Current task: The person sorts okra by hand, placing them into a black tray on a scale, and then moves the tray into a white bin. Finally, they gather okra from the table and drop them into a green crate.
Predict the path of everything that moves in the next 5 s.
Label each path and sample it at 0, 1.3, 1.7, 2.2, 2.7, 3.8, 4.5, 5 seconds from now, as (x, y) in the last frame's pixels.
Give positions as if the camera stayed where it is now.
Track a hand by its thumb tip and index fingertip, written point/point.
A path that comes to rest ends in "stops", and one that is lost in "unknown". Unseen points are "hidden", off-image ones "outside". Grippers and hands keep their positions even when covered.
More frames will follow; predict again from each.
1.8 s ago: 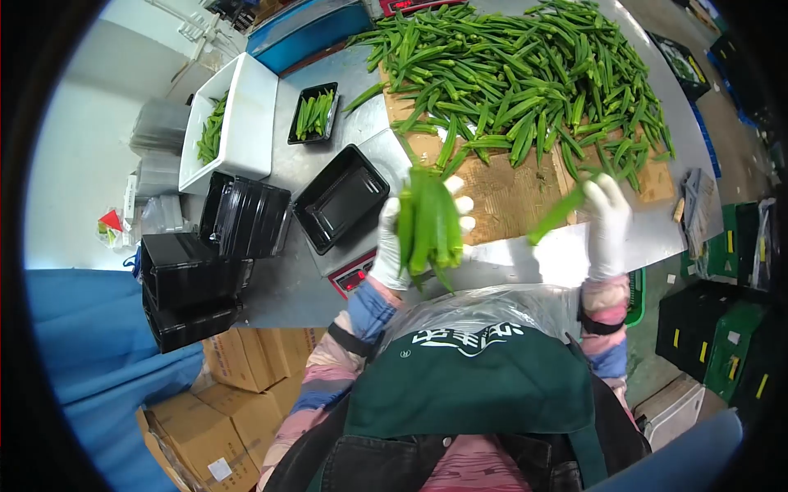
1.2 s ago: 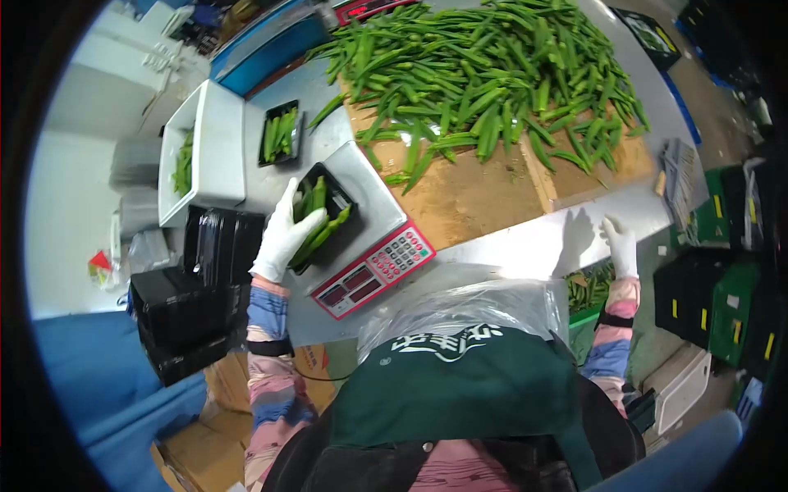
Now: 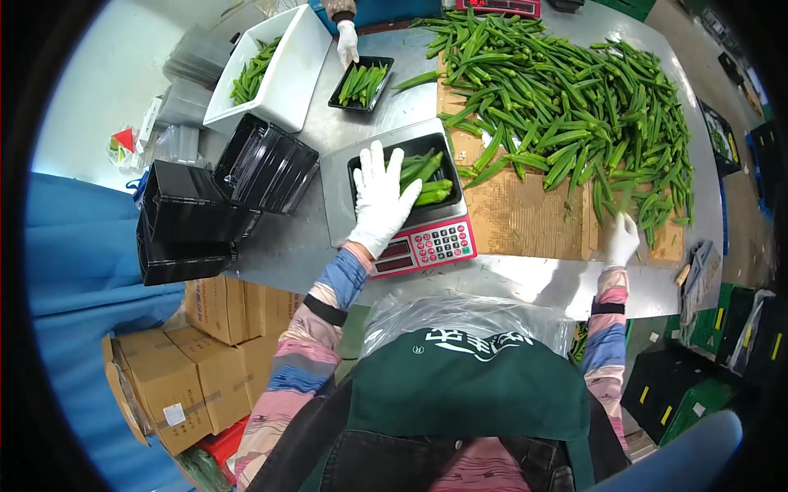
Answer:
black plastic tray: (406, 176) (379, 98) (361, 77) stops
black plastic tray: hidden hidden hidden (260, 167) (364, 174) stops
bunch of okra: (420, 178) (379, 97) (360, 76) stops
left hand: (414, 183)/(394, 150) (344, 106)/(345, 109) (317, 105)/(297, 91) (239, 157)/(239, 154) (377, 205)/(378, 193) (568, 125)/(550, 94) (567, 262)/(580, 229) (527, 288)/(534, 245)
right hand: (616, 213)/(619, 212) (517, 246)/(515, 245) (517, 244)/(517, 243) (515, 245)/(513, 243) (534, 229)/(540, 219) (574, 124)/(586, 117) (597, 258)/(602, 228) (604, 281)/(624, 252)

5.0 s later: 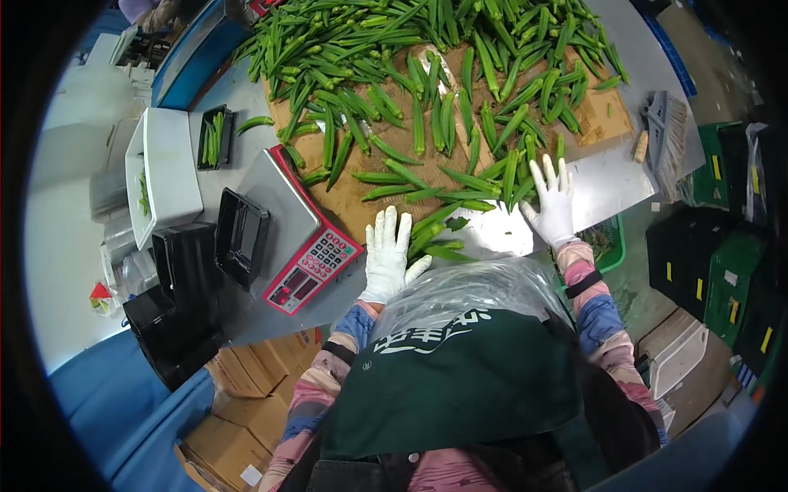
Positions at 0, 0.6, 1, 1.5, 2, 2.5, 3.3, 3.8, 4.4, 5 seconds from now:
okra pod: hidden (465, 118) (452, 109) (483, 109) (601, 209) hidden hidden hidden hidden hidden
bunch of okra: hidden hidden hidden hidden hidden (465, 176) (416, 175) (448, 182) (470, 132) (442, 215)
bunch of okra: hidden hidden hidden hidden hidden hidden hidden hidden (586, 174) (533, 156)
left hand: (426, 258)/(406, 213) (365, 231)/(369, 216) (401, 246)/(391, 231) (436, 247)/(435, 239) (474, 205)/(476, 190) (450, 184)/(449, 169) (411, 176)/(416, 150) (468, 186)/(470, 172) (482, 156)/(478, 141) (432, 221)/(427, 210)
right hand: (528, 203)/(533, 161) (478, 179)/(471, 161) (451, 117)/(464, 106) (483, 112)/(482, 112) (592, 212)/(593, 196) (509, 151)/(519, 153) (493, 153)/(492, 139) (599, 233)/(603, 220) (575, 186)/(583, 171) (534, 169)/(547, 155)

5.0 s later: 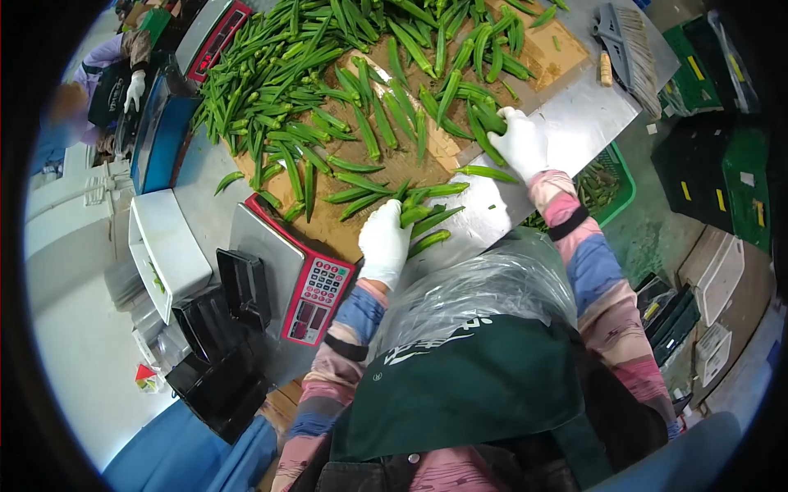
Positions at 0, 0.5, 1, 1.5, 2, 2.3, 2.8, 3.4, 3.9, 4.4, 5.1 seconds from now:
bunch of okra: (415, 212) (394, 224) (498, 220) (381, 204) (403, 188) (437, 227) (412, 212) (377, 230) (241, 287) stops
bunch of okra: (489, 119) (516, 108) (541, 89) (490, 134) (480, 162) (482, 155) (488, 183) (427, 210) (272, 254) (253, 276) (253, 276)
left hand: (408, 220)/(399, 211) (398, 219)/(407, 209) (494, 231)/(489, 214) (389, 212)/(377, 198) (404, 201)/(395, 182) (425, 237)/(418, 221) (416, 233)/(404, 214) (313, 230)/(349, 208) (186, 298)/(206, 276) (203, 303)/(208, 284) (314, 326)/(317, 289)
right hand: (494, 132)/(504, 113) (511, 130)/(517, 112) (528, 114)/(526, 97) (490, 155)/(496, 135) (495, 174)/(491, 152) (489, 176)/(490, 152) (475, 199)/(471, 180) (399, 229)/(390, 216) (239, 280)/(238, 263) (229, 293)/(239, 283) (488, 223)/(481, 202)

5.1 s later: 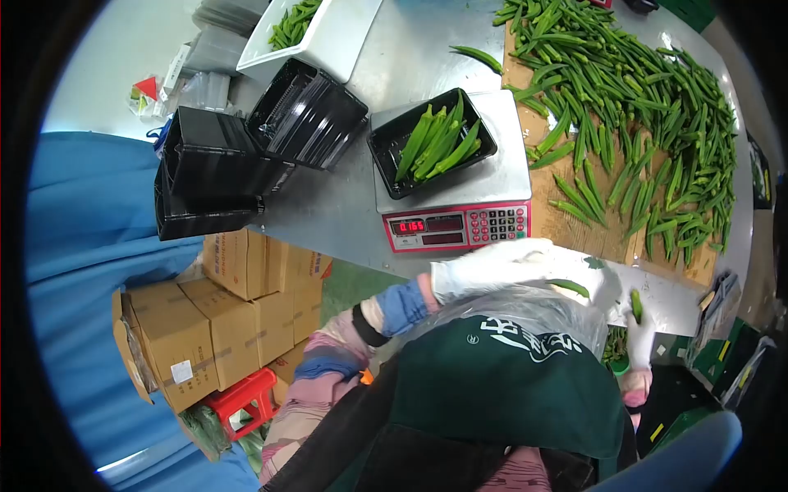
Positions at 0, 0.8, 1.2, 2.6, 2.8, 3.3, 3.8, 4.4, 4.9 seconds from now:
black plastic tray: (432, 143) (432, 143) (432, 143) (389, 45) stops
black plastic tray: hidden hidden hidden hidden hidden (305, 116) (436, 139) (461, 134) (461, 134)
bunch of okra: (428, 143) (428, 143) (428, 143) (388, 42) stops
okra pod: (637, 306) (597, 270) (523, 240) hidden hidden hidden hidden hidden hidden
left hand: (544, 271)/(551, 243) (481, 240)/(487, 239) (532, 241)/(543, 237) (383, 56)/(382, 56) (315, 70)/(304, 62) (279, 112)/(282, 122) (400, 166)/(406, 152) (627, 137)/(639, 105) (663, 116)/(667, 91)
right hand: (626, 313)/(631, 298) (601, 276)/(589, 271) (537, 255)/(528, 250) (554, 242)/(550, 235) (548, 241)/(544, 236) (548, 252)/(545, 246) (556, 255)/(554, 247) (682, 258)/(686, 263) (708, 201)/(705, 209)

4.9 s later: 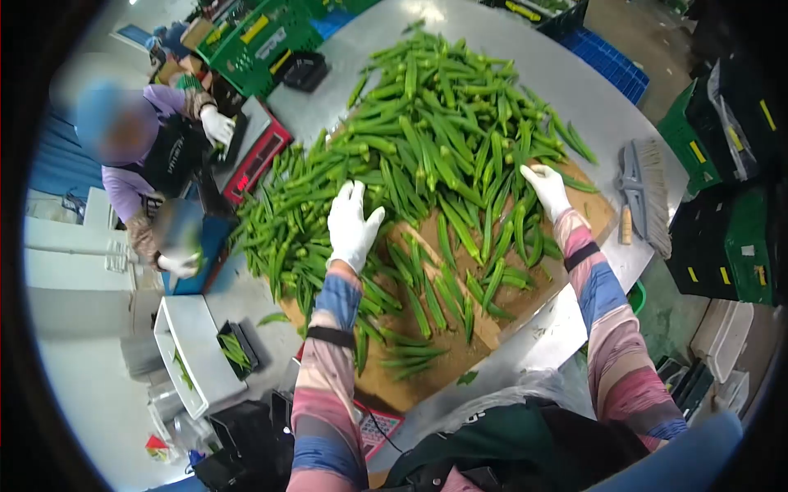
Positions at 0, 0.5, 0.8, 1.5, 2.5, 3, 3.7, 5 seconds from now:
bunch of okra: hidden hidden hidden (440, 357) (409, 390) (446, 355) (500, 342) (447, 388)
bunch of okra: hidden hidden hidden hidden hidden hidden (515, 291) (519, 385)
left hand: (380, 212)/(358, 184) (426, 270)/(428, 236) (431, 323)/(427, 300) (411, 377)/(408, 367) (413, 409)/(423, 382) (458, 369)/(453, 365) (491, 357)/(483, 344) (464, 403)/(464, 382)
right hand: (519, 170)/(530, 168) (484, 216)/(490, 198) (446, 305)/(422, 279) (519, 365)/(495, 343) (466, 313)/(473, 306) (544, 357)/(542, 349) (521, 302)/(524, 282) (528, 382)/(520, 370)

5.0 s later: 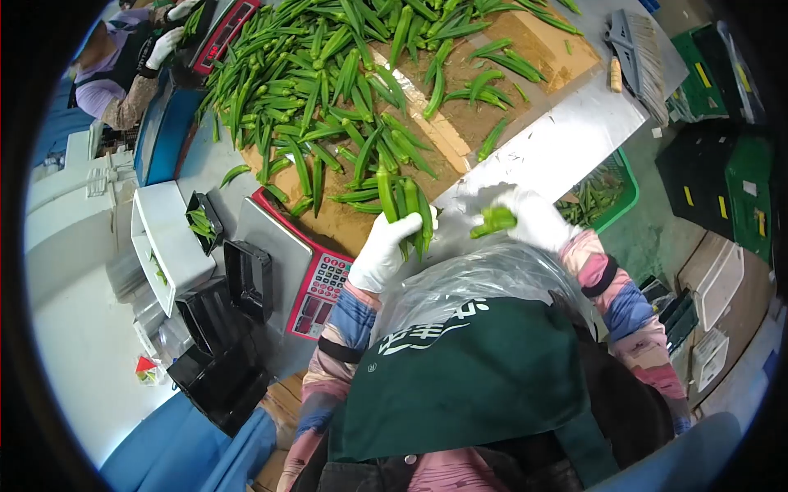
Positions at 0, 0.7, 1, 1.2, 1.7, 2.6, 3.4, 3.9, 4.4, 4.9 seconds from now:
bunch of okra: (404, 207) (416, 202) (419, 200) (420, 192) (322, 246) (216, 290) (250, 283) stops
bunch of okra: (495, 221) (477, 188) (471, 192) (430, 185) (320, 244) hidden hidden hidden hidden hidden
pair of okra pods: hidden hidden hidden hidden hidden (370, 202) (387, 199) (334, 230) (253, 271) (248, 279)
left hand: (422, 221)/(425, 200) (420, 218)/(431, 181) (435, 223)/(428, 184) (452, 227)/(395, 173) (313, 264)/(328, 211) (236, 300)/(216, 279) (369, 217)/(357, 198) (322, 241)/(336, 219) (240, 293)/(221, 282) (238, 333)/(235, 327)
right hand: (506, 219)/(495, 202) (470, 202)/(454, 185) (462, 195)/(445, 181) (417, 197)/(411, 182) (342, 280)/(334, 244) (441, 173)/(445, 159) (419, 187)/(424, 181) (364, 259)/(362, 244) (380, 244)/(375, 234) (380, 255)/(377, 245)

